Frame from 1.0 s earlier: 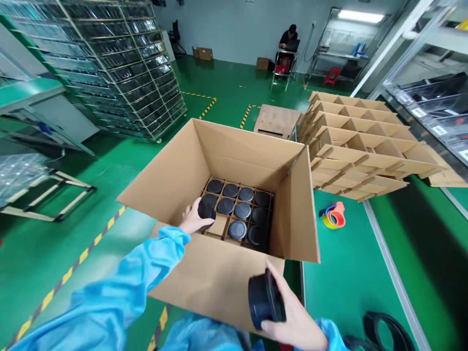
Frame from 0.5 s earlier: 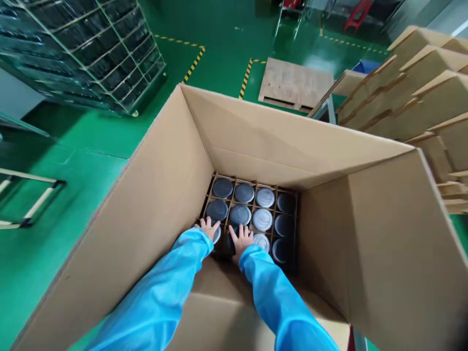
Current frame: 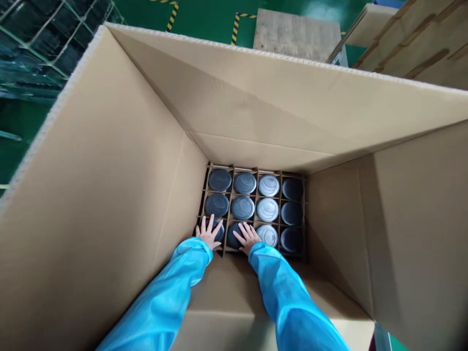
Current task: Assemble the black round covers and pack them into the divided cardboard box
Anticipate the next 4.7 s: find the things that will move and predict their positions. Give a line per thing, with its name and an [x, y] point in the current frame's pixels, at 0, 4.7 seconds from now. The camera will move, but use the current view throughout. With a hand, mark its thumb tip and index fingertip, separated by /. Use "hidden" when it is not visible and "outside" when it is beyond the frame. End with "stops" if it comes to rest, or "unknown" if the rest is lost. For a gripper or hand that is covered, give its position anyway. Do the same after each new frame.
black round cover: [214, 231] [119, 345]
left hand: [216, 244]/[221, 222] outside
right hand: [239, 251]/[233, 232] outside

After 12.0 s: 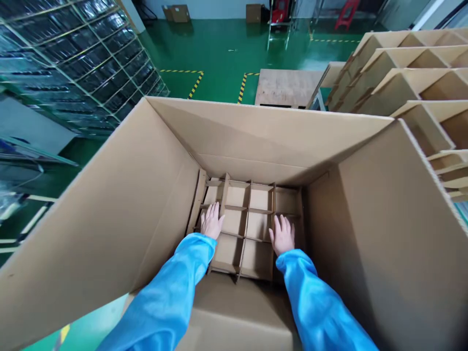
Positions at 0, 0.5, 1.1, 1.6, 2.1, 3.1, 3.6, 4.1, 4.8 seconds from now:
left hand: [222, 216]/[217, 204] [222, 211]/[221, 200] [200, 209]/[201, 196] [197, 214]/[199, 199] [200, 210]/[202, 199] [203, 191]/[203, 181] [204, 192]/[204, 181] [204, 191]/[205, 181] [221, 196]/[218, 185]
right hand: [272, 230]/[275, 218] [248, 229]/[252, 218] [234, 226]/[233, 217] [236, 213]/[233, 210] [236, 215]/[233, 212] [239, 184]/[239, 185] [214, 184]/[213, 184] [216, 185]/[215, 188] [247, 211]/[249, 198]

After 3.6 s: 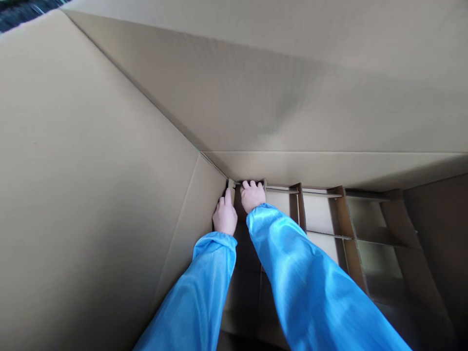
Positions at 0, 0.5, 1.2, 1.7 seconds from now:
left hand: [229, 205]/[228, 189] [230, 204]/[229, 188] [256, 212]/[250, 194] [269, 238]/[261, 216]
right hand: [243, 192]/[240, 191] [246, 193]/[243, 196] [306, 238]/[305, 215] [324, 260]/[322, 234]

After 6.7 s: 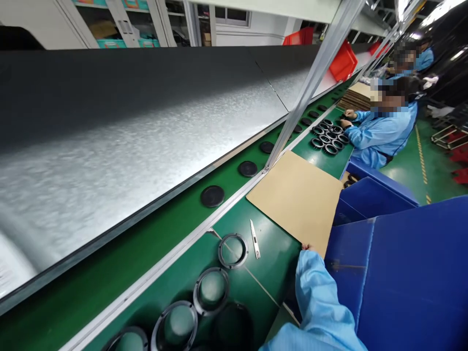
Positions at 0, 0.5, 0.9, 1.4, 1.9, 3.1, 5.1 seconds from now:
black round mesh cover: [213, 196] [213, 196] [175, 266] outside outside outside outside
black round mesh cover: [248, 169] [248, 169] hidden hidden hidden hidden [134, 280]

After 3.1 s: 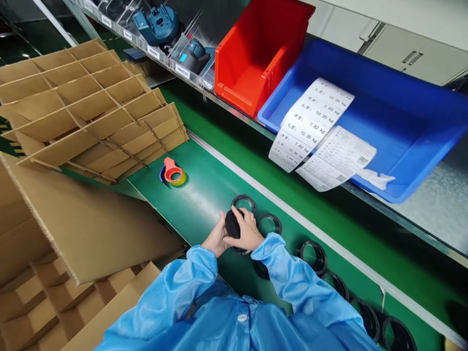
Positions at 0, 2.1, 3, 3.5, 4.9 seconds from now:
black round mesh cover: [233, 225] [241, 203] [241, 203] [241, 203] [246, 206]
black round mesh cover: hidden [344, 231] [244, 265] [245, 263] [270, 219]
right hand: [225, 240]/[234, 206] [386, 256]/[376, 257] [263, 268]/[251, 264] [256, 309]/[255, 268] [263, 228]/[270, 206]

